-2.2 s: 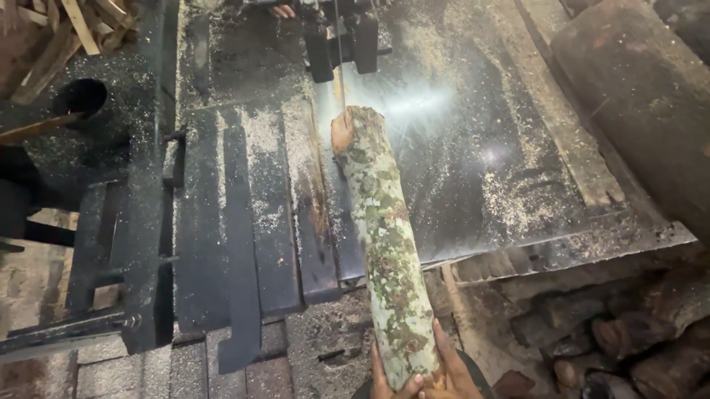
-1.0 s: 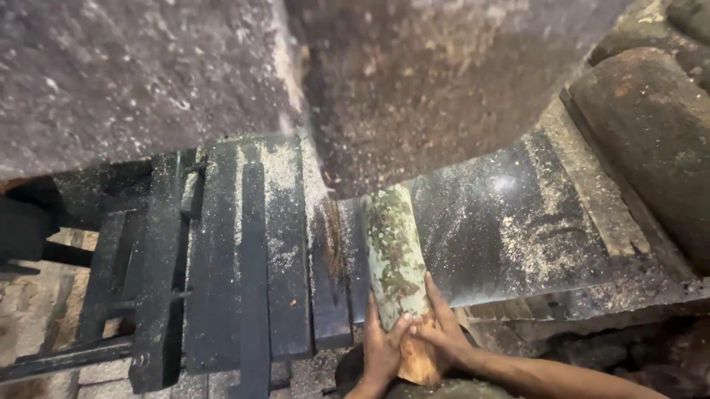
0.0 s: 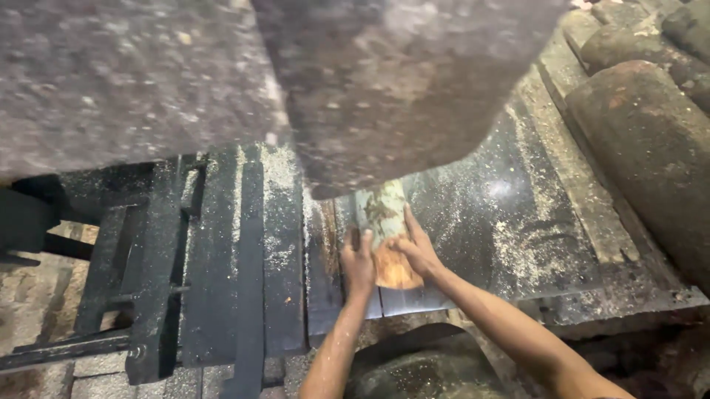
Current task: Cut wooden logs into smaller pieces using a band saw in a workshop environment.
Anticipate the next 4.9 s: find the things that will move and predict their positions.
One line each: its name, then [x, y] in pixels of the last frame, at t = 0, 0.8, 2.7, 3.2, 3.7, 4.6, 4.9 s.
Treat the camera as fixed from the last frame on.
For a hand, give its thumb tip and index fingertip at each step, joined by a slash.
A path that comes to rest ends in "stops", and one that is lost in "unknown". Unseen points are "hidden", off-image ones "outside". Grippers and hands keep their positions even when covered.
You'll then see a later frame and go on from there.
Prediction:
lichen-covered log: [384, 205] [373, 154] [376, 345] [371, 307] [365, 283] [362, 243] [359, 238]
left hand: [371, 233]/[367, 224] [306, 259]/[288, 247] unknown
right hand: [394, 244]/[409, 204] [385, 164]/[398, 140] outside/[405, 380] outside/[390, 333] [351, 360]/[393, 293] [353, 303]/[379, 253] [378, 378]/[399, 334]

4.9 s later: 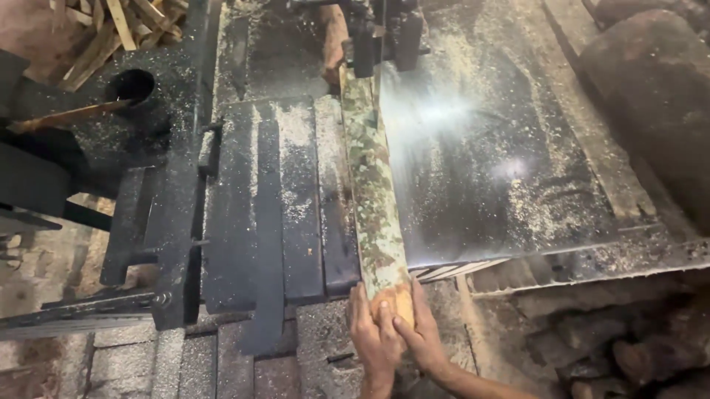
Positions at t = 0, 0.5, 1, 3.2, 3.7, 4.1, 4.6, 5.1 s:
lichen-covered log: [374, 194] [367, 187] [364, 170] [646, 50] [646, 50] [646, 50] hidden hidden
left hand: [384, 304]/[366, 287] [383, 292]/[364, 276] [378, 261]/[361, 245] unknown
right hand: [394, 321]/[414, 282] [397, 309]/[417, 273] [395, 278]/[412, 248] [585, 347]/[585, 342] [622, 343]/[619, 341] [618, 354]/[618, 354] [621, 348]/[623, 347] outside

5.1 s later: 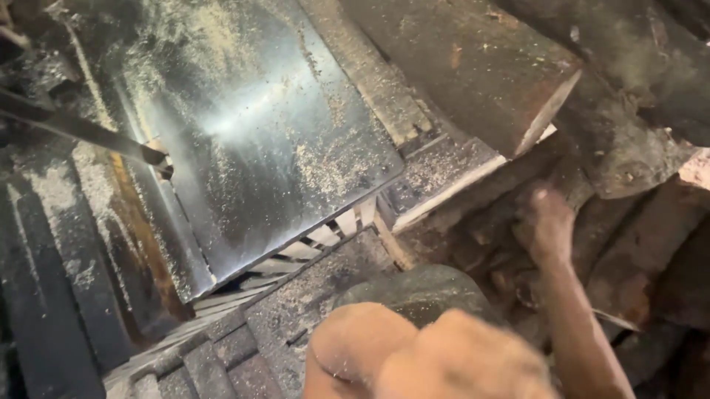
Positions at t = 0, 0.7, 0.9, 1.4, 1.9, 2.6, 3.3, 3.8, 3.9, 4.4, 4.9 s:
thick brown log: [472, 55] [415, 51] [410, 46] [292, 134] [221, 167] [220, 152] [229, 148] [247, 147] [247, 147] [240, 148] [235, 150]
long thin dark log: [616, 78] [616, 78] [616, 78] [616, 78] [616, 78] [616, 78] [616, 78] [366, 207] [372, 204] [432, 93] [422, 75]
left hand: [408, 320]/[441, 358] outside outside [288, 388]/outside outside [52, 369]/[50, 354] [26, 362]/[34, 350] unknown
right hand: [538, 197]/[533, 191] [513, 88]/[556, 53] [511, 92]/[554, 55] [365, 188]/[388, 142] [298, 213]/[306, 151] [288, 210]/[317, 160] [275, 216]/[304, 167] [418, 343]/[459, 333] [431, 339]/[434, 326] [511, 203]/[555, 195] [268, 229]/[278, 196]

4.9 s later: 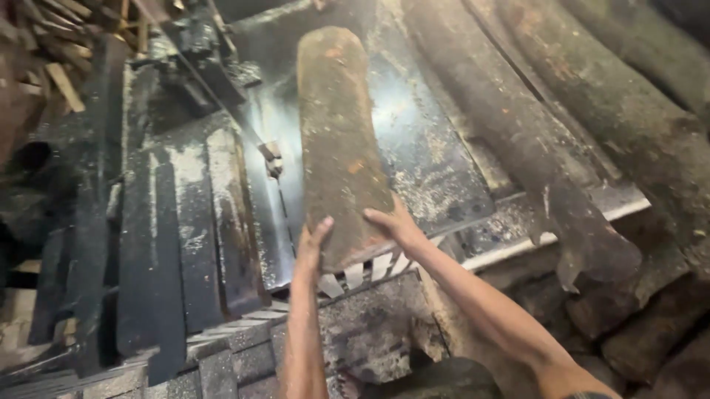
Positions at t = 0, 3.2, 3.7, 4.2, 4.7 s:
thick brown log: [344, 150] [286, 256] [293, 240] [293, 231] [262, 193]
right hand: [368, 219]/[375, 196] [340, 334]/[357, 290] [328, 299]/[340, 272] [318, 250]/[330, 230] [307, 229]/[311, 215]

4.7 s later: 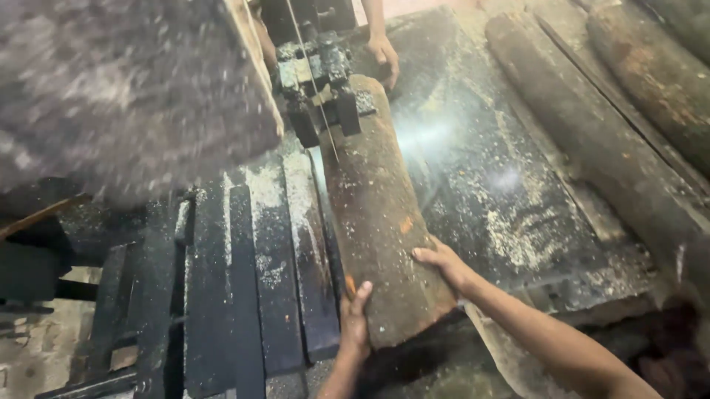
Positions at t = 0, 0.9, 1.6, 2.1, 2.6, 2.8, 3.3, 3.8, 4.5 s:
thick brown log: [379, 211] [371, 188] [377, 123] [366, 91] [527, 136] stops
narrow bark slab with orange mark: hidden hidden hidden hidden hidden hidden [456, 180] [421, 326] [386, 297]
left hand: [369, 287]/[361, 269] [375, 279]/[344, 247] [377, 226]/[348, 208] [360, 359]/[343, 348] [369, 387]/[351, 376] [379, 383]/[365, 372] [428, 359]/[421, 344] outside outside/[384, 388]
right hand: [415, 251]/[407, 234] [409, 257]/[425, 217] [397, 176]/[409, 158] [388, 130]/[400, 126] [440, 175]/[455, 162] [462, 219]/[480, 197] [468, 273]/[473, 267] outside [422, 395]/[440, 356]

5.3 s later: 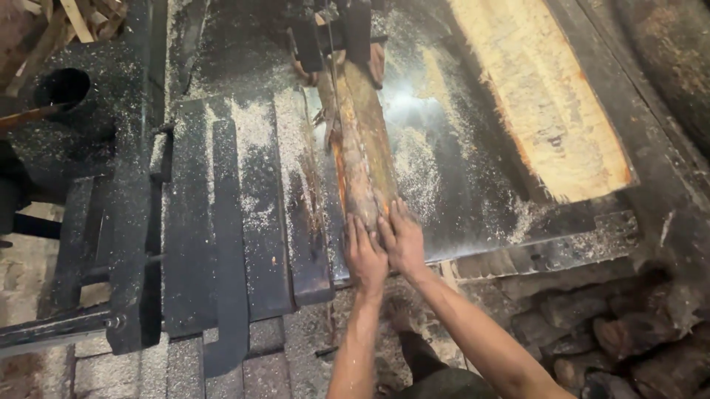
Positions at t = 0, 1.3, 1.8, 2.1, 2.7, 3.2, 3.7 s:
narrow bark slab with orange mark: [357, 144] [445, 124] [421, 279] [373, 278] [344, 205] [360, 125] [367, 4]
left hand: [372, 233]/[358, 216] [424, 332]/[390, 301] unknown
right hand: [382, 221]/[394, 203] [432, 167]/[460, 127] [401, 337]/[426, 284] [391, 341]/[391, 278] [355, 288]/[363, 221] [428, 263]/[423, 223] [591, 139]/[576, 146]

